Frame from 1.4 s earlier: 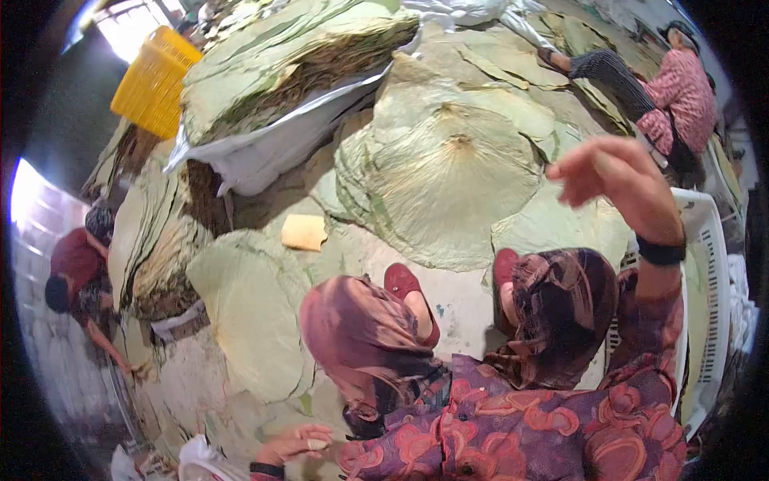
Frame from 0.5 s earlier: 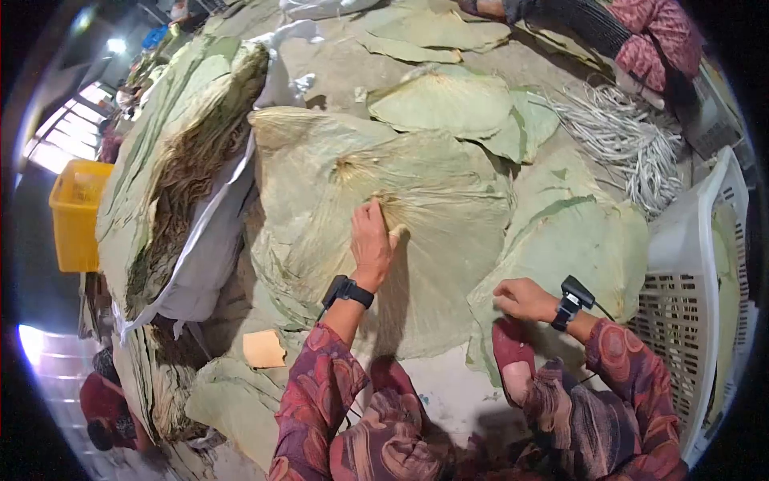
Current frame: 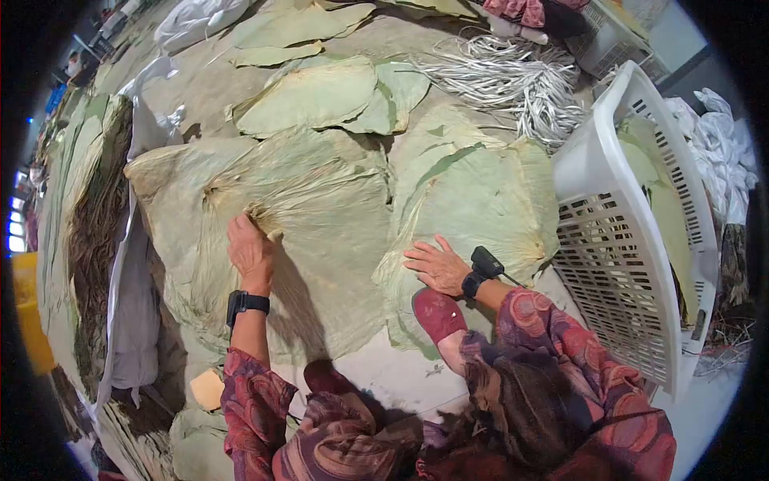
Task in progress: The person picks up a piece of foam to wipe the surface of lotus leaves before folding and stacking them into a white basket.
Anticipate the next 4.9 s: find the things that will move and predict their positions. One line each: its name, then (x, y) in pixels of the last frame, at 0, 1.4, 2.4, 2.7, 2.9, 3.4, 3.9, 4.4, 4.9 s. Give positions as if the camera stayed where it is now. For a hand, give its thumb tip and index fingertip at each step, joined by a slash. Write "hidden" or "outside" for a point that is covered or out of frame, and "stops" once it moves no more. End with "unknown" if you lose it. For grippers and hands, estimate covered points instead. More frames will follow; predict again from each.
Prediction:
bunch of dried lotus leaves: (306, 271) (340, 362) (370, 350) (371, 355) (383, 347) (383, 342) (411, 154) (475, 105) (367, 320)
dried lotus leaf: hidden (287, 275) (349, 329) hidden hidden hidden hidden hidden hidden
green-edged dried lotus leaf: hidden hidden (222, 298) (222, 298) (256, 268) (277, 259) (273, 269) (296, 279) (387, 391)
left hand: (278, 234)/(251, 219) (240, 243)/(232, 225) (337, 420)/(338, 402) (244, 253)/(235, 240) (255, 228)/(247, 209) (259, 230)/(256, 221) (255, 228)/(243, 210) (321, 288)/(318, 283) (261, 278)/(259, 265)
right hand: (422, 278)/(409, 265) (381, 386)/(375, 382) (386, 385)/(365, 380) (398, 398)/(370, 385) (412, 404)/(391, 393) (423, 383)/(385, 375) (518, 195)/(518, 175) (557, 171)/(574, 143) (429, 357)/(408, 334)

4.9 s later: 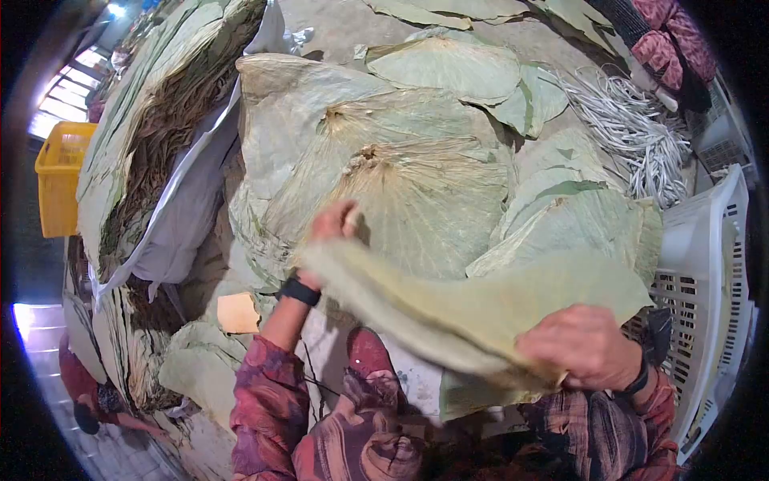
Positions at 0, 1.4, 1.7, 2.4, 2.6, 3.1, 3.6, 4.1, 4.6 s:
bunch of dried lotus leaves: (469, 313) (613, 152) (487, 291) (469, 292) (524, 202) (494, 248) (492, 329) (493, 330) (491, 336)
dried lotus leaf: (415, 210) (482, 306) (496, 376) (496, 376) (496, 376) hidden hidden hidden hidden
dried lotus leaf: hidden (390, 225) (390, 225) (415, 209) (414, 240) (496, 369) hidden hidden hidden
yellowish dried lotus leaf: hidden hidden hidden hidden hidden (359, 240) (410, 225) (415, 229) (422, 217)
left hand: (357, 226)/(359, 212) (466, 372)/(486, 354) (410, 340)/(417, 319) (371, 174)/(370, 166) (373, 187)/(369, 169) (451, 409)/(493, 373) (360, 178)/(362, 159) (365, 175)/(365, 168) (367, 181)/(369, 173)
right hand: (544, 375)/(531, 345) (676, 273)/(691, 256) (563, 352)/(559, 326) (601, 308)/(603, 275) (651, 276)/(658, 258) (579, 349)/(583, 316) (517, 380)/(508, 369) (504, 381)/(506, 373) (506, 375)/(509, 369)

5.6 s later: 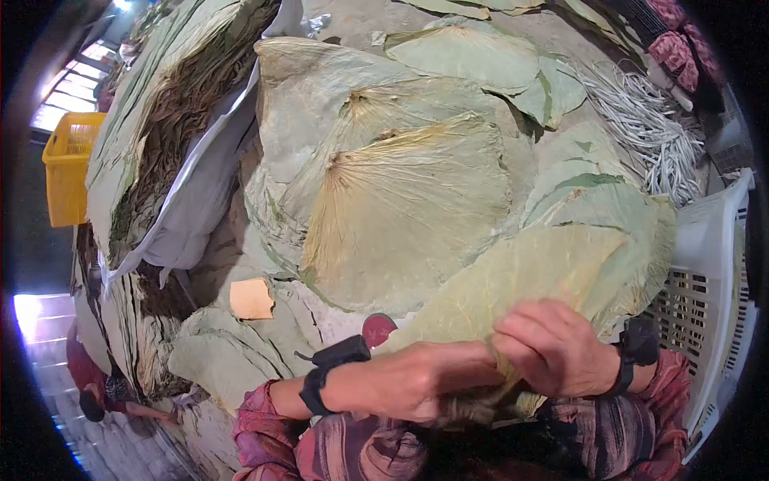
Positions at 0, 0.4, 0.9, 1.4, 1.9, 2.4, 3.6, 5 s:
bunch of dried lotus leaves: (493, 307) (465, 323) (488, 330) (515, 301) (477, 326) (518, 300) (577, 133) (575, 124)
dried lotus leaf: (402, 210) (411, 207) (460, 232) (524, 283) hidden hidden hidden hidden
yellowish dried lotus leaf: hidden hidden (386, 195) (386, 195) (431, 217) (522, 287) hidden hidden
dried lotus leaf: hidden hidden hidden hidden hidden (435, 219) (434, 233) (532, 324)
dried lotus leaf: (415, 105) (415, 105) (415, 105) (415, 105) (415, 105) (415, 105) (415, 105) (414, 212)
left hand: (468, 399)/(501, 379) (350, 183)/(331, 160) (411, 287)/(413, 280) (444, 345)/(462, 319) (373, 186)/(355, 171) (452, 376)/(472, 358) (393, 217)/(390, 213) (411, 196)/(411, 177)
right hand: (517, 351)/(508, 334) (513, 367)/(498, 355) (508, 371)/(511, 364) (513, 363)/(511, 355) (509, 375)/(513, 370) (511, 371)/(501, 351) (690, 255)/(693, 229) (685, 247)/(678, 217)

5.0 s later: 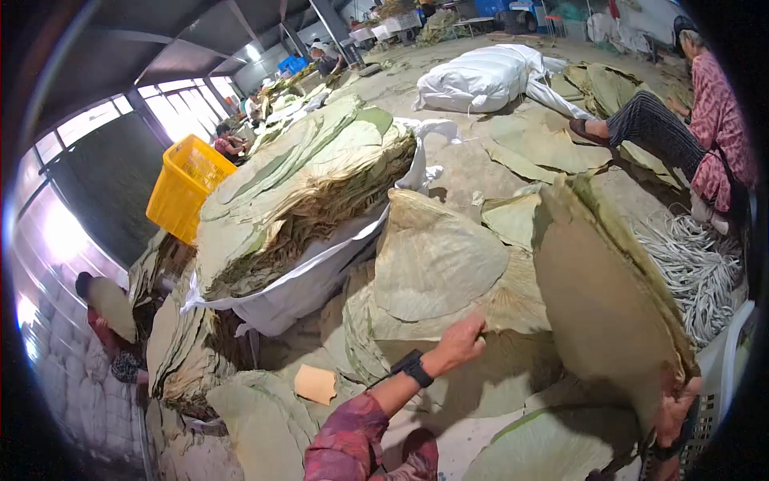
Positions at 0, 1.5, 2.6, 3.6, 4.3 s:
bunch of dried lotus leaves: (607, 295) (554, 422) (551, 368) (553, 423) (573, 384)
dried lotus leaf: (481, 355) (511, 480) hidden hidden hidden
greyish dried lotus leaf: (433, 259) (455, 268) (528, 473) hidden hidden
pale dried lotus leaf: hidden (501, 343) hidden (514, 359) (531, 456)
left hand: (480, 344)/(483, 330) (404, 276)/(403, 268) outside (488, 332)/(496, 317) (430, 286)/(411, 269)
right hand: (683, 377)/(682, 354) (591, 457)/(584, 438) (621, 431)/(621, 408) (578, 457)/(574, 438) (624, 424)/(637, 400)

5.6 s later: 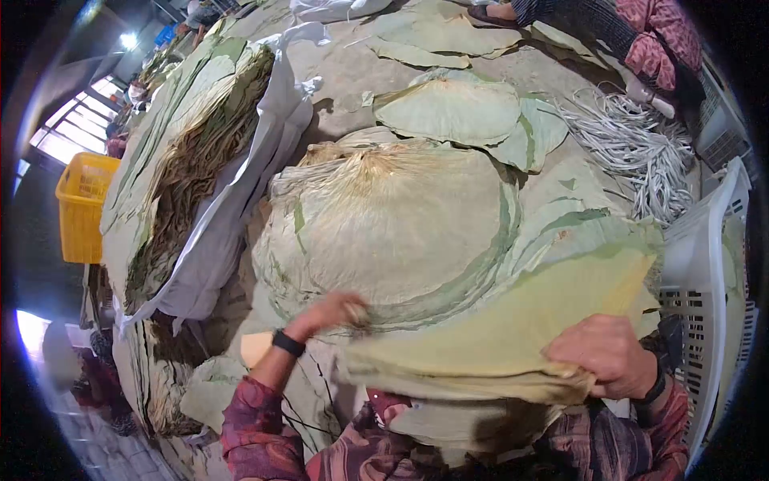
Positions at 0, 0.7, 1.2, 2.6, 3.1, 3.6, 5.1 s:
bunch of dried lotus leaves: (505, 343) (510, 346) (503, 337) (512, 319) (499, 324) (467, 339) (487, 343)
pale dried lotus leaf: (402, 228) (415, 226) (500, 327) hidden hidden hidden hidden
brown-stained dried lotus leaf: hidden hidden (394, 240) (509, 309) hidden hidden hidden
brown-stained dried lotus leaf: hidden hidden hidden (390, 246) (390, 246) (390, 246) (414, 248)
left hand: (358, 321)/(365, 308) (376, 176)/(365, 159) (452, 396)/(467, 381) (458, 410)/(471, 371) (467, 391)/(489, 340) (385, 218)/(375, 188) (375, 210)/(360, 210)
right hand: (566, 377)/(559, 350) (522, 387)/(517, 381) (515, 407)/(510, 401) (490, 386)/(475, 364) (504, 360)/(491, 335) (538, 358)/(531, 337) (523, 384)/(505, 374)

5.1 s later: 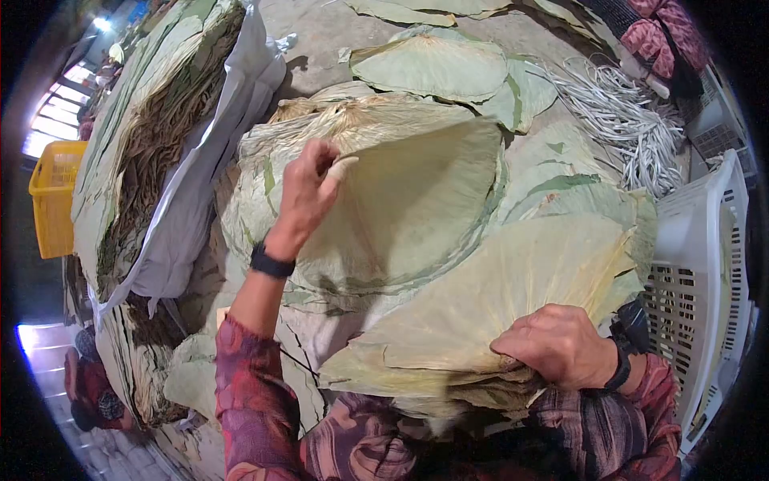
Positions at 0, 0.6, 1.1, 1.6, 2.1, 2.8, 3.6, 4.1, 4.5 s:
bunch of dried lotus leaves: (481, 313) (493, 296) (465, 318) (473, 319) (512, 332) (505, 298) (540, 440) hidden (665, 234)
brown-stained dried lotus leaf: (396, 204) (493, 283) hidden hidden hidden hidden hidden hidden hidden
brown-stained dried lotus leaf: hidden (369, 193) (369, 193) (388, 188) (474, 271) (510, 286) hidden hidden hidden
left hand: (350, 164)/(334, 163) (464, 367)/(474, 335) (338, 158)/(337, 138) (342, 150)/(339, 140) (427, 345)/(444, 316) (455, 417)/(474, 343) (418, 454)/(463, 432) unknown
right hand: (521, 358)/(502, 347) (506, 355)/(491, 333) (507, 361)/(491, 350) (503, 364)/(498, 359) (519, 375)/(508, 365) (513, 359)/(502, 340) (495, 435)/(487, 416) unknown

